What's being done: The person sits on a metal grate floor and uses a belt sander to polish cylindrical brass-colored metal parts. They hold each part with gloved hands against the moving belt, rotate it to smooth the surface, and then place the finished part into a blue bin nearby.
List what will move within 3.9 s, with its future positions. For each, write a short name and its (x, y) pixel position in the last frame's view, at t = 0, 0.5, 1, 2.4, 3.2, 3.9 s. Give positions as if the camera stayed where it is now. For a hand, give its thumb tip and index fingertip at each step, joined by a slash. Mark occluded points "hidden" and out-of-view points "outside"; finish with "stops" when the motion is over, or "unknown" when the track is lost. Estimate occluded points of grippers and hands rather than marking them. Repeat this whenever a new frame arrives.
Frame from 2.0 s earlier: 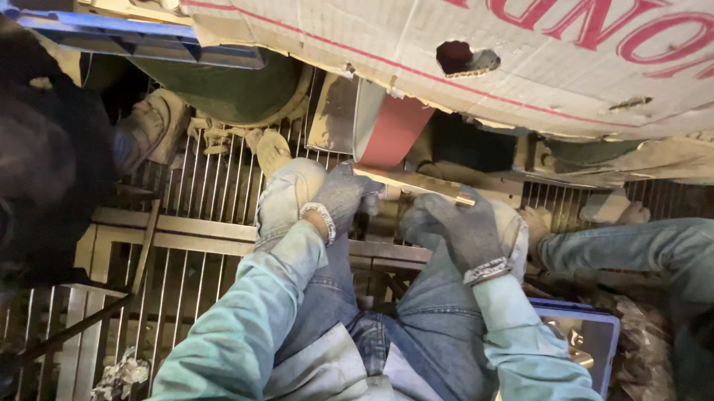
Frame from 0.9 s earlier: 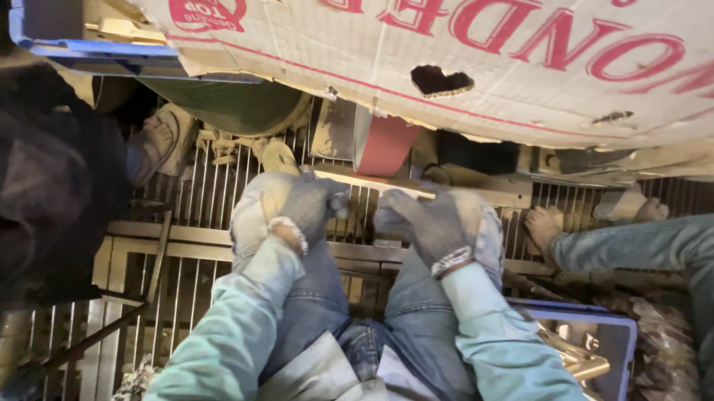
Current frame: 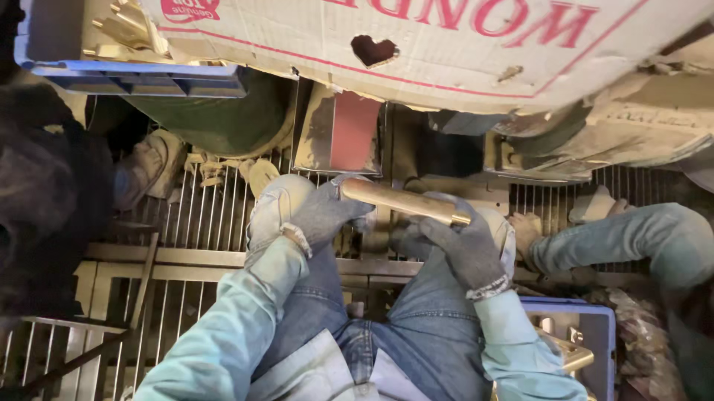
brass handle: (404, 202) (345, 181) (316, 181) (397, 189) (316, 183) (331, 185)
left hand: (370, 204)/(373, 192) (321, 189)/(321, 192) (295, 206)/(296, 203) (363, 193)/(363, 200) (293, 197)/(291, 199) (307, 195)/(311, 203)
right hand: (424, 223)/(426, 195) (365, 188)/(362, 190) (337, 186)/(338, 186) (414, 200)/(408, 197) (340, 187)/(340, 186) (352, 187)/(347, 195)

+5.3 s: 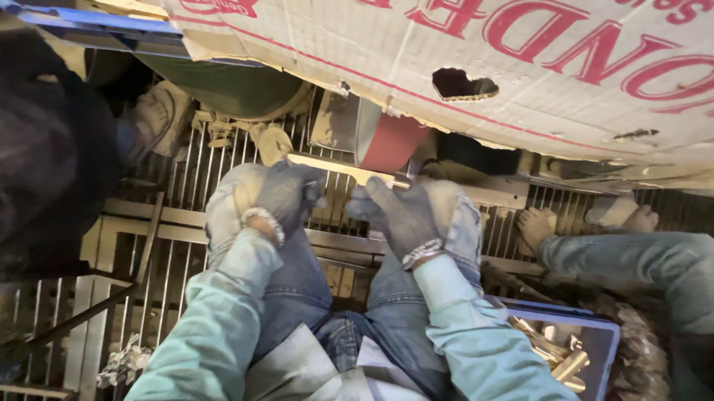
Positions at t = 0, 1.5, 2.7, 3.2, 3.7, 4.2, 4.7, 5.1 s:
brass handle: (347, 170) (420, 191) (420, 184) (328, 166) (424, 186) (469, 276) (454, 277) (350, 215)
left hand: (317, 182)/(322, 182) (387, 197)/(390, 198) (368, 198)/(376, 195) (299, 172)/(300, 178) (382, 194)/(385, 198) (417, 278)/(429, 237) (407, 288)/(418, 244) (311, 193)/(318, 186)
right hand: (374, 181)/(366, 181) (443, 202)/(432, 206) (438, 194)/(428, 201) (356, 177)/(351, 184) (451, 196)/(438, 198) (479, 297)/(492, 256) (465, 293)/(474, 254) (396, 254)/(397, 233)

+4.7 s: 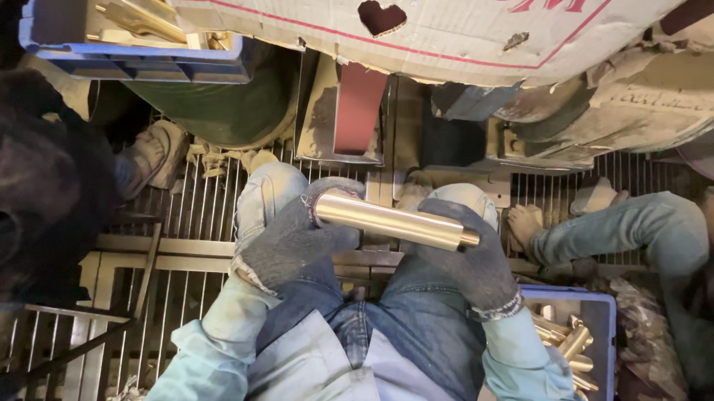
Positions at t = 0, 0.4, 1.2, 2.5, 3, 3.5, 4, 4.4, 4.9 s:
brass handle: (395, 221) (303, 184) outside hidden hidden hidden hidden hidden hidden
brass handle: hidden hidden hidden hidden (554, 289) (368, 205) (376, 164) (328, 154) (308, 152)
left hand: (353, 236)/(360, 196) (259, 161)/(269, 159) (148, 11)/(146, 14) (338, 204)/(346, 213) (342, 197)/(351, 209) (320, 206)/(329, 185) (346, 168)/(348, 169) (301, 168)/(304, 168) (284, 165)/(288, 164)
right hand: (418, 245)/(424, 210) (357, 226)/(359, 210) (344, 209)/(350, 193) (471, 378)/(475, 355) (525, 294)/(534, 285) (396, 236)/(405, 191) (396, 176)/(396, 166) (344, 160)/(347, 160) (329, 159)/(332, 158)

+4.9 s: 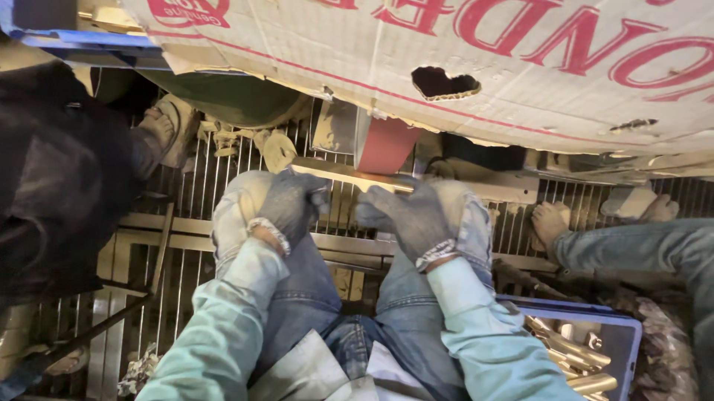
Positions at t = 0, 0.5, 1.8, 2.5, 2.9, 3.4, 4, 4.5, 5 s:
brass handle: (351, 176) (444, 210) (357, 176) (432, 190) (377, 186) (383, 188) (396, 189) (356, 184) (439, 197)
left hand: (325, 186)/(329, 185) (406, 209)/(406, 199) (330, 181)/(332, 178) (400, 185)/(398, 185) (347, 201)/(355, 198) (353, 194)/(356, 193) (359, 201)/(364, 201) (332, 193)/(332, 197) (403, 201)/(407, 203)
right hand: (376, 190)/(376, 183) (467, 241)/(469, 217) (379, 187)/(379, 182) (454, 207)/(448, 197) (402, 197)/(398, 192) (408, 201)/(403, 194) (422, 202)/(419, 196) (383, 195)/(378, 191) (461, 214)/(456, 204)

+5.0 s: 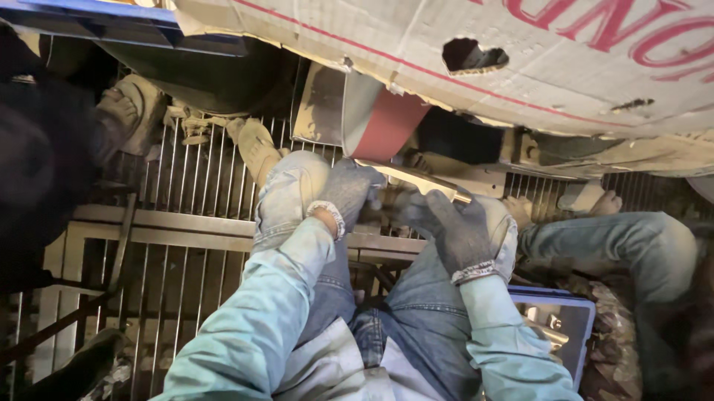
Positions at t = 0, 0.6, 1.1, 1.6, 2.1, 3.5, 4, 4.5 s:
brass handle: (413, 180) (314, 163) (417, 178) (331, 169) (375, 173) (413, 179) (353, 169) (338, 161)
left hand: (378, 185)/(381, 187) (293, 176)/(292, 180) (375, 185)/(383, 184) (295, 196)/(300, 193) (335, 186)/(343, 185) (373, 180)/(374, 183) (317, 185)/(320, 186) (299, 195)/(307, 173)
right hand: (434, 196)/(428, 188) (340, 174)/(336, 177) (440, 190)/(430, 187) (356, 176)/(349, 184) (399, 184)/(394, 187) (437, 191)/(428, 191) (378, 179)/(371, 182) (364, 169)/(358, 176)

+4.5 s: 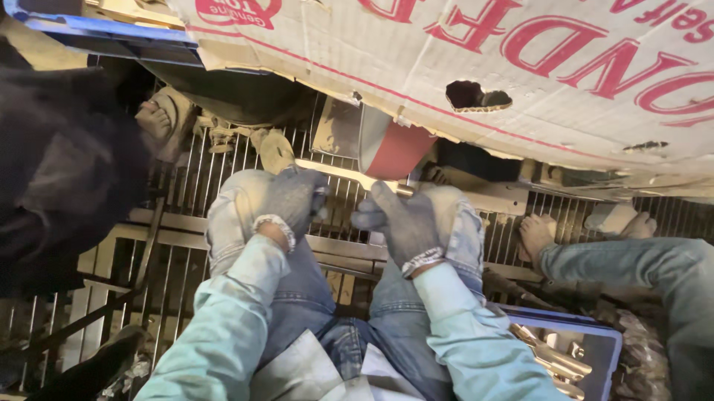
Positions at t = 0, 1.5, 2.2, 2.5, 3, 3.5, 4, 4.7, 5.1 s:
brass handle: (353, 177) (321, 236) outside hidden hidden hidden hidden hidden hidden
brass handle: hidden hidden hidden hidden hidden (543, 355) outside (423, 233) (401, 192)
left hand: (312, 208)/(322, 187) (249, 189)/(279, 208) (167, 28)/(174, 16) (338, 201)/(349, 194) (356, 231)/(364, 226) (355, 234)/(363, 225) (380, 259)/(386, 254) (385, 237)/(394, 221) (372, 190)/(372, 191)
right hand: (377, 186)/(372, 192) (383, 276)/(385, 250) (364, 249)/(366, 236) (373, 260)/(375, 248) (578, 339)/(588, 329) (511, 361)/(527, 342) outside (443, 261)/(445, 232) (421, 208)/(420, 201)

